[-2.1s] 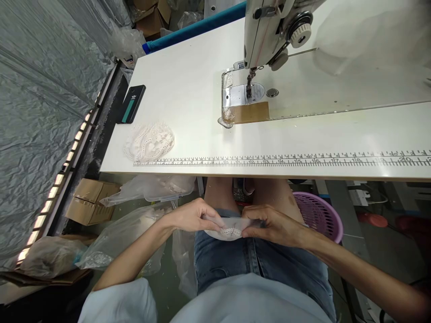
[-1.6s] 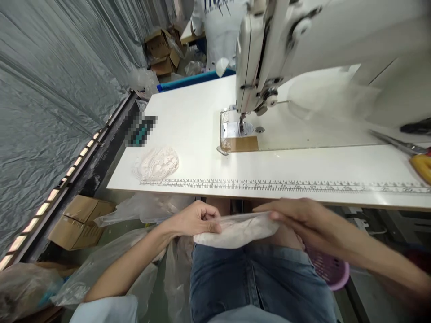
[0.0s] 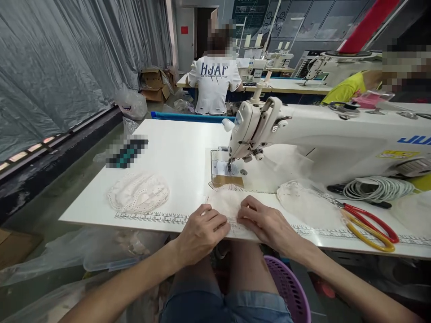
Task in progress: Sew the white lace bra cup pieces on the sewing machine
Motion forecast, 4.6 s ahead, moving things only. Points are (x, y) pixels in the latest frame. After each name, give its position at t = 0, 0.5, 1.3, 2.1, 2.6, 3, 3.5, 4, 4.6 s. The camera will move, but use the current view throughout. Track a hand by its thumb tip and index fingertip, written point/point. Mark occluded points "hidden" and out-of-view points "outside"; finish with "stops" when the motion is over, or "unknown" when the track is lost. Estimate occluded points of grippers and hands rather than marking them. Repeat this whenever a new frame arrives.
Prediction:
white lace bra cup piece: (229, 203) (230, 208) (233, 205) (236, 208) (237, 206) (233, 201) stops
left hand: (225, 225)/(229, 227) (223, 224)/(227, 229) (225, 217)/(222, 226) (227, 221)/(225, 227) (230, 223)/(225, 226) (230, 217)/(223, 221) (228, 220)/(227, 220) (226, 216)/(227, 218) (224, 216)/(227, 216)
right hand: (241, 215)/(240, 221) (236, 216)/(234, 226) (237, 235)/(233, 231) (282, 257)/(281, 262) unknown

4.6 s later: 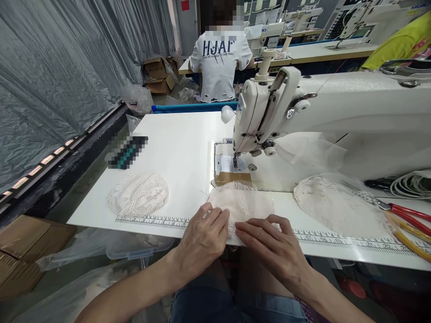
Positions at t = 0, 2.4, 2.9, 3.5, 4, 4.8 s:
white lace bra cup piece: (237, 204) (234, 158) (237, 161) (238, 160) (232, 155) (257, 313)
left hand: (226, 223)/(231, 222) (234, 174)/(239, 166) (225, 172)/(228, 181) (224, 172)/(228, 177) (221, 154)/(220, 161) outside/(235, 317)
right hand: (254, 237)/(237, 232) (248, 155)/(247, 162) (250, 181)/(242, 179) (251, 178)/(243, 175) (252, 176)/(243, 172) outside/(285, 321)

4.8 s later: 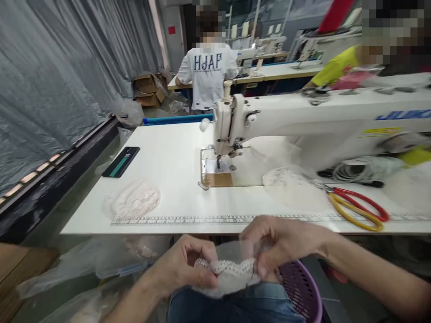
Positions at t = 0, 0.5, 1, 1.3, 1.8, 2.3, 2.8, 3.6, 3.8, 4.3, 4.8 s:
white lace bra cup piece: (228, 271) hidden hidden hidden (231, 289) (225, 282) (213, 291) (216, 294) (218, 294) (216, 297) (195, 290)
white lace bra cup piece: (288, 188) (290, 190) (304, 203) (265, 313) (237, 289) (228, 282) (213, 296) (217, 301) (218, 300) (216, 304) (198, 298)
right hand: (257, 281)/(248, 275) (275, 184)/(270, 186) (293, 199)/(295, 207) (237, 259)/(240, 267) (230, 262)/(233, 268) (232, 261)/(232, 269) (227, 289)/(221, 282) (230, 296)/(235, 291) (228, 295)/(230, 301) (227, 290)/(223, 297) (195, 316)/(194, 275)

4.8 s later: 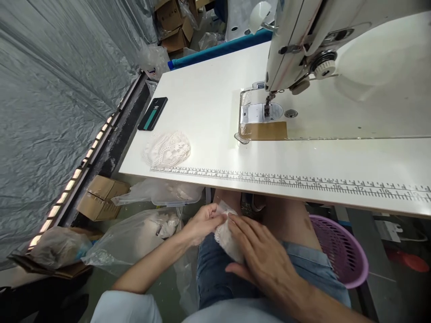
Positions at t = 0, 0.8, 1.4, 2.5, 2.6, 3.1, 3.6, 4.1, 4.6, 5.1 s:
white lace bra cup piece: (227, 233) (244, 242) (242, 245) (239, 245) (239, 244) (240, 240) (235, 241) stops
white lace bra cup piece: (229, 238) (246, 246) (244, 247) (240, 247) (240, 246) (241, 241) (236, 243) stops
left hand: (235, 215)/(225, 217) (237, 239)/(234, 240) (235, 257)/(234, 253) (231, 249)/(237, 246) (228, 248)/(234, 245) (236, 243)/(235, 243) (230, 246)/(230, 245) (229, 249)/(229, 247) (237, 246)/(228, 245) (236, 244)/(224, 244)
right hand: (226, 251)/(226, 221) (249, 238)/(242, 237) (253, 238)/(250, 241) (245, 247)/(246, 247) (244, 243)/(245, 245) (240, 243)/(245, 245) (242, 243)/(242, 245) (239, 244)/(243, 248) (237, 244)/(243, 242) (238, 237)/(242, 234)

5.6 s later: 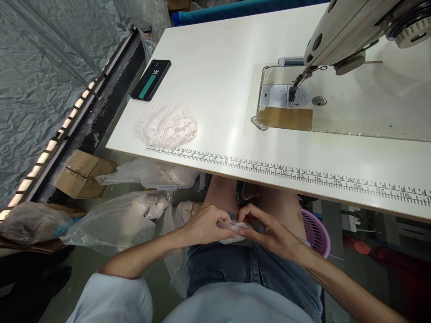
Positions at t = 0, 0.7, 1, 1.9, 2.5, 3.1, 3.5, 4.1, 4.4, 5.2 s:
white lace bra cup piece: (233, 231) (235, 232) (235, 232) (231, 235) (233, 236) stops
white lace bra cup piece: (234, 233) (236, 234) (236, 233) (232, 237) (233, 237) (229, 242) (229, 242) (235, 241) stops
left hand: (239, 235)/(225, 234) (237, 235)/(227, 234) (233, 237)/(229, 232) (227, 248)/(225, 241) (225, 244)/(225, 245) (222, 243)/(227, 243) (220, 246)/(231, 235) (236, 244)/(232, 241) (232, 245)/(229, 242) (231, 242)/(229, 240)
right hand: (239, 227)/(242, 225) (239, 226)/(244, 230) (237, 224)/(246, 228) (236, 231)/(236, 235) (241, 231)/(240, 234) (239, 231)/(236, 233) (243, 230)/(244, 235) (243, 235)/(241, 235) (241, 247)/(239, 237) (245, 241)/(247, 244)

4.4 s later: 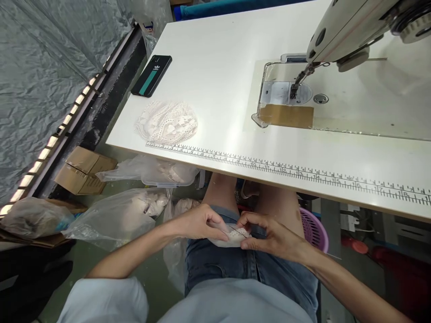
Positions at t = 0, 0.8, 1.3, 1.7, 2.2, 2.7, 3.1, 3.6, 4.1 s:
white lace bra cup piece: (231, 236) (230, 235) (229, 234) (227, 234) (216, 207) (192, 121) stops
white lace bra cup piece: (232, 238) (231, 237) (231, 236) (230, 236) (241, 225) (310, 241) (317, 253) (308, 248) (301, 245)
left hand: (230, 241)/(227, 238) (229, 238)/(228, 236) (227, 236)/(226, 235) (226, 234)/(226, 233) (231, 186)/(212, 193) (328, 244)/(325, 193) (329, 257)/(304, 243) (331, 256)/(305, 246) (332, 257)/(302, 246)
right hand: (239, 243)/(237, 233) (243, 237)/(244, 240) (244, 239)/(243, 224) (242, 242)/(246, 235) (274, 228)/(277, 233) (315, 233)/(312, 236) (337, 248)/(321, 240) (342, 237)/(331, 243) (369, 259)/(342, 244)

